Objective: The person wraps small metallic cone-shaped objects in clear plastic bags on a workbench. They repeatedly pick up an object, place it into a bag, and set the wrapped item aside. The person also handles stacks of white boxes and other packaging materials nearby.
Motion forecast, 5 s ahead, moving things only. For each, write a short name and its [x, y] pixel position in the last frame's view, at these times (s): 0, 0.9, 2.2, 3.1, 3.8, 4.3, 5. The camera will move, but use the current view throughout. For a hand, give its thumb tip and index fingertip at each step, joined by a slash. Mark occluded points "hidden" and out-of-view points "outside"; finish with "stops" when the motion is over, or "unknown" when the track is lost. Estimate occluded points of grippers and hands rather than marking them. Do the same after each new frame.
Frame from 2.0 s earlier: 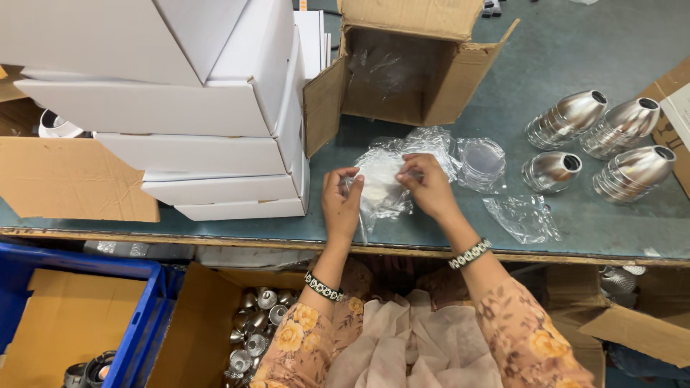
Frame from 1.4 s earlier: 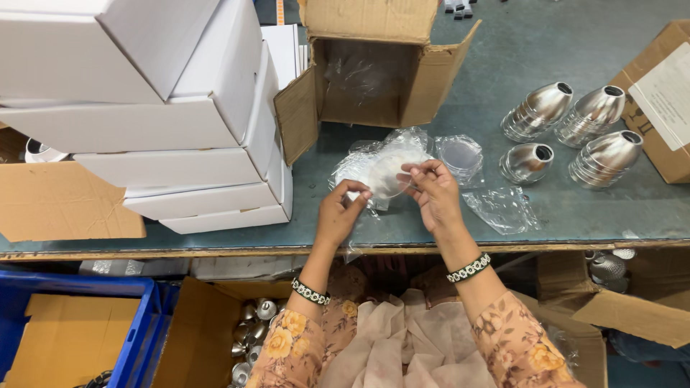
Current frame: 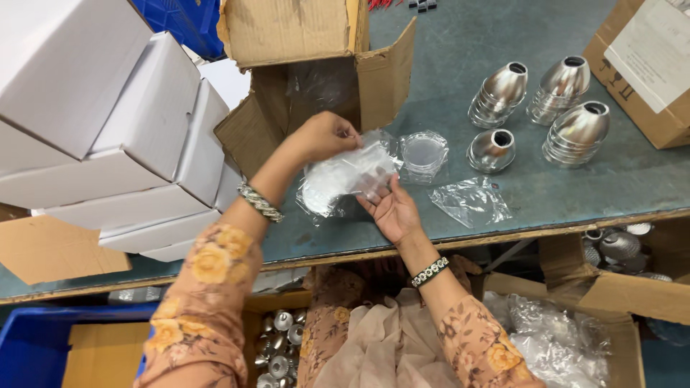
bunch of crumpled clear plastic bags: hidden [329, 155] [313, 157] [312, 166] [307, 161] [313, 169] [305, 169]
clear plastic bag: [358, 170] [351, 177] [335, 184] [333, 188] [333, 183] [338, 191] [334, 189]
clear plastic disc: [372, 179] [368, 184] [361, 187] stops
left hand: [354, 145]/[352, 142] [344, 164]/[336, 157] [331, 164]/[327, 160] [334, 169]/[335, 165] [325, 162]/[322, 158] [330, 169]/[325, 164] [328, 167]/[328, 164]
right hand: [397, 176]/[378, 168] [383, 187]/[379, 174] [381, 188]/[373, 182] [378, 191]/[372, 191] [391, 187]/[370, 187] [384, 188]/[382, 188] [381, 191]/[379, 194]

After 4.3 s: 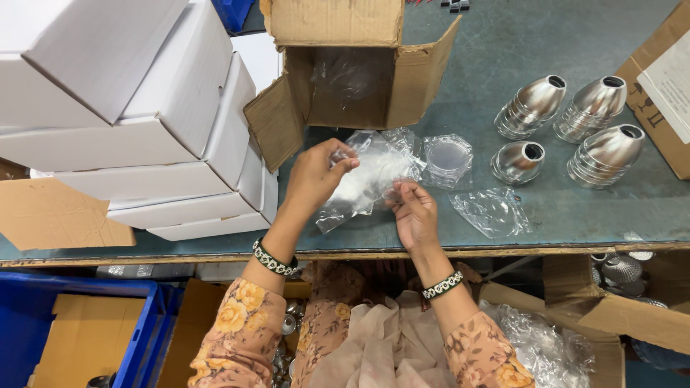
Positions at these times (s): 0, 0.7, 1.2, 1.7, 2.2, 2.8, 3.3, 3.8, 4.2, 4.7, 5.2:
bunch of crumpled clear plastic bags: [337, 160] [329, 159] [336, 162] [342, 169] [342, 170] [331, 173] [327, 177] [308, 176] [309, 197] [313, 215] [312, 203]
clear plastic bag: [358, 185] [355, 182] [358, 186] [359, 190] [359, 193] [356, 196] [356, 194] [336, 183] [336, 202] [321, 215] hidden
clear plastic disc: [386, 190] [385, 187] [388, 192] [385, 190] [387, 193] [380, 190] [385, 192] [459, 188] [499, 201] [490, 201] [490, 210]
left hand: [356, 161]/[350, 156] [354, 160]/[352, 156] [358, 165]/[353, 158] [364, 170]/[356, 164] [364, 171]/[355, 166] [355, 173]/[347, 170] [349, 176]/[344, 174] [325, 168]/[325, 169] [320, 188]/[319, 189] [305, 193]/[308, 195] [318, 186]/[316, 171]
right hand: [405, 187]/[402, 187] [402, 190]/[399, 193] [396, 196]/[393, 186] [391, 197]/[392, 182] [390, 195]/[392, 181] [387, 193]/[387, 179] [399, 193]/[396, 187] [471, 178]/[471, 178] [507, 191]/[506, 178] [493, 185]/[494, 177] [388, 209]/[385, 203]

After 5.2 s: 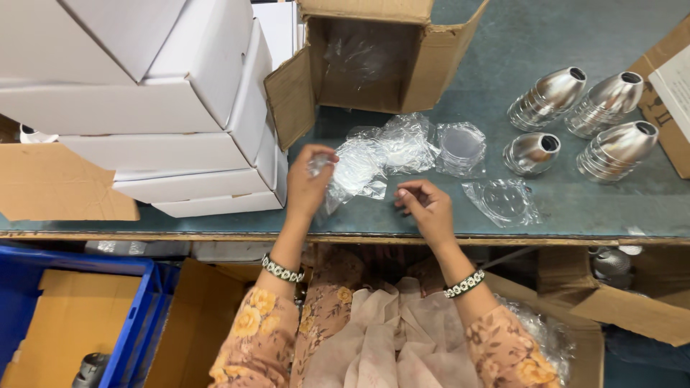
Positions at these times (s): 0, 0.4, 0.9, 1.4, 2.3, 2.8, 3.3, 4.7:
bunch of crumpled clear plastic bags: [327, 181] [350, 170] [358, 127] [380, 143] [380, 130] [378, 150] [376, 167] [353, 120]
clear plastic bag: [358, 164] [369, 159] [372, 148] [409, 153] [397, 149] [418, 169] [425, 162] [388, 113]
clear plastic disc: hidden hidden [372, 152] [411, 161] [410, 159] [414, 178] [434, 175] [435, 176]
left hand: [334, 164]/[334, 148] [358, 161]/[370, 145] [371, 130]/[369, 121] [409, 133]/[401, 124] [388, 118]/[403, 112] [429, 145]/[448, 125] [413, 151]/[406, 146] [365, 83]/[363, 85]
right hand: [402, 192]/[399, 186] [409, 193]/[405, 189] [421, 185]/[418, 174] [434, 168]/[421, 154] [439, 167]/[427, 156] [426, 176]/[425, 159] [441, 171]/[435, 154] [440, 171]/[437, 160]

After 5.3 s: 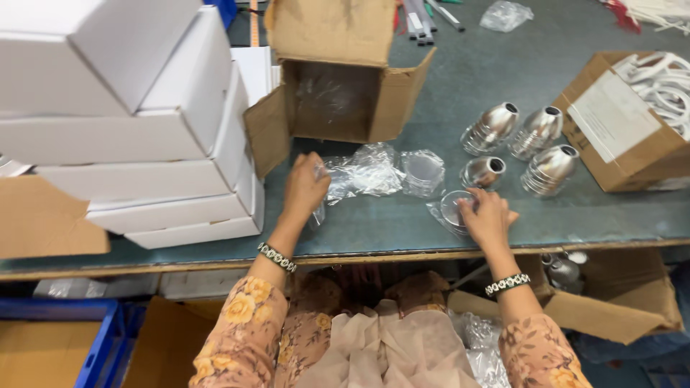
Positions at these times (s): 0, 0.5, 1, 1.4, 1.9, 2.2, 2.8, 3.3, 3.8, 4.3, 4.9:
bunch of crumpled clear plastic bags: [318, 199] [309, 203] [311, 187] [330, 181] [347, 198] [342, 196] [350, 193] [332, 213] [336, 219] [348, 225] [369, 228]
clear plastic bag: [347, 177] [342, 181] [359, 179] [367, 168] [382, 173] [383, 170] [382, 169] hidden hidden hidden hidden
clear plastic bag: hidden hidden hidden [376, 212] [376, 212] [376, 212] [376, 212] [376, 212] [372, 215] [376, 204] [390, 191]
clear plastic disc: hidden hidden [368, 173] [375, 168] [389, 178] [390, 177] [396, 183] [449, 189] [469, 207] stops
clear plastic disc: hidden hidden hidden [377, 211] [377, 211] [377, 211] [377, 211] [377, 211] [371, 215] [377, 205] [396, 193]
left hand: [327, 176]/[321, 168] [338, 187]/[316, 156] [335, 165]/[329, 162] [353, 156]/[344, 153] [368, 169]/[359, 165] [370, 169]/[363, 156] [364, 158]/[358, 161] [368, 209]/[344, 184] [358, 201]/[351, 196] [371, 206]/[364, 191] [373, 202]/[371, 204]
right hand: [460, 202]/[470, 190] [376, 211]/[371, 205] [387, 200]/[393, 186] [364, 207]/[390, 178] [403, 191]/[397, 190] [401, 191]/[395, 193] [404, 191]/[395, 186] [444, 186]/[450, 176] [418, 206]/[429, 191] [385, 210]/[396, 187] [430, 191]/[431, 183]

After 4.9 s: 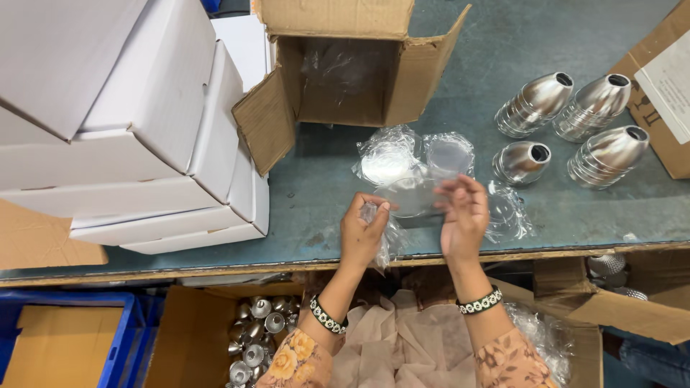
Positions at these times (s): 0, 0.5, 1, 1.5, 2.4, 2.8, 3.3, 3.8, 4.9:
bunch of crumpled clear plastic bags: [382, 235] [382, 235] [370, 238] [374, 238] [367, 229] [369, 241] [370, 244] stops
clear plastic bag: [408, 198] [410, 206] [409, 211] [404, 210] [383, 223] hidden hidden hidden hidden
clear plastic bag: [388, 160] [388, 160] [388, 160] [388, 160] [388, 160] [381, 162] [385, 186] [393, 188] [399, 220]
clear plastic disc: [414, 198] [418, 203] [414, 210] [409, 207] [462, 196] [498, 215] stops
clear plastic disc: hidden hidden hidden hidden hidden [383, 160] [386, 179] [399, 180] [410, 217]
left hand: [386, 204]/[384, 206] [385, 205]/[381, 205] [380, 205]/[378, 204] [382, 205]/[380, 204] [354, 209]/[351, 200] [357, 206]/[356, 205] [368, 206]/[366, 203] [375, 208]/[369, 203] [369, 205]/[365, 200]
right hand: [454, 193]/[456, 182] [449, 197]/[450, 188] [453, 205]/[450, 204] [432, 204]/[430, 196] [447, 193]/[455, 183] [366, 166]/[392, 139] [401, 169]/[402, 162] [415, 170]/[417, 153] [444, 214]/[439, 203]

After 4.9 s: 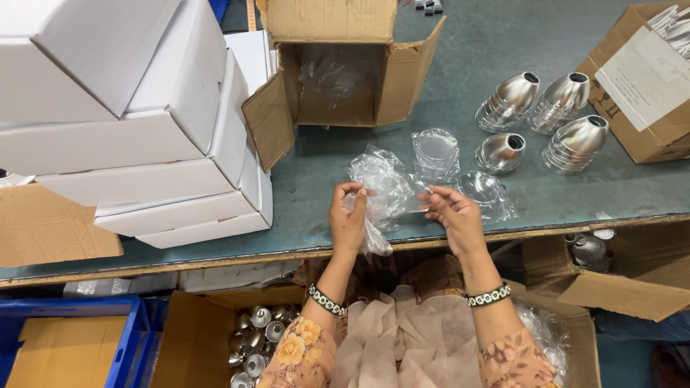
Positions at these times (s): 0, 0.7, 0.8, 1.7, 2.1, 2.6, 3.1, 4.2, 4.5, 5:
bunch of crumpled clear plastic bags: [372, 231] [370, 240] [369, 243] [364, 222] [351, 215] [341, 220] [331, 207] [326, 193] [347, 197] [339, 201]
clear plastic bag: [377, 172] [377, 172] [377, 172] [377, 172] [377, 172] [372, 178] [364, 184] hidden hidden hidden
clear plastic disc: [403, 203] [404, 209] [403, 213] [460, 200] [472, 189] stops
left hand: [366, 192]/[362, 189] [380, 204]/[378, 204] [382, 208]/[379, 207] [359, 195]/[361, 196] [337, 197]/[321, 191] [369, 183]/[347, 162] [351, 167]/[346, 162] [338, 164]/[328, 150] [372, 181]/[363, 152] [360, 155]/[355, 156]
right hand: [434, 198]/[429, 190] [430, 197]/[425, 197] [428, 201]/[426, 203] [464, 194]/[462, 193] [473, 200]/[479, 194] [383, 209]/[386, 193] [392, 200]/[397, 180] [417, 185]/[412, 171] [414, 188]/[409, 175] [417, 182]/[420, 170]

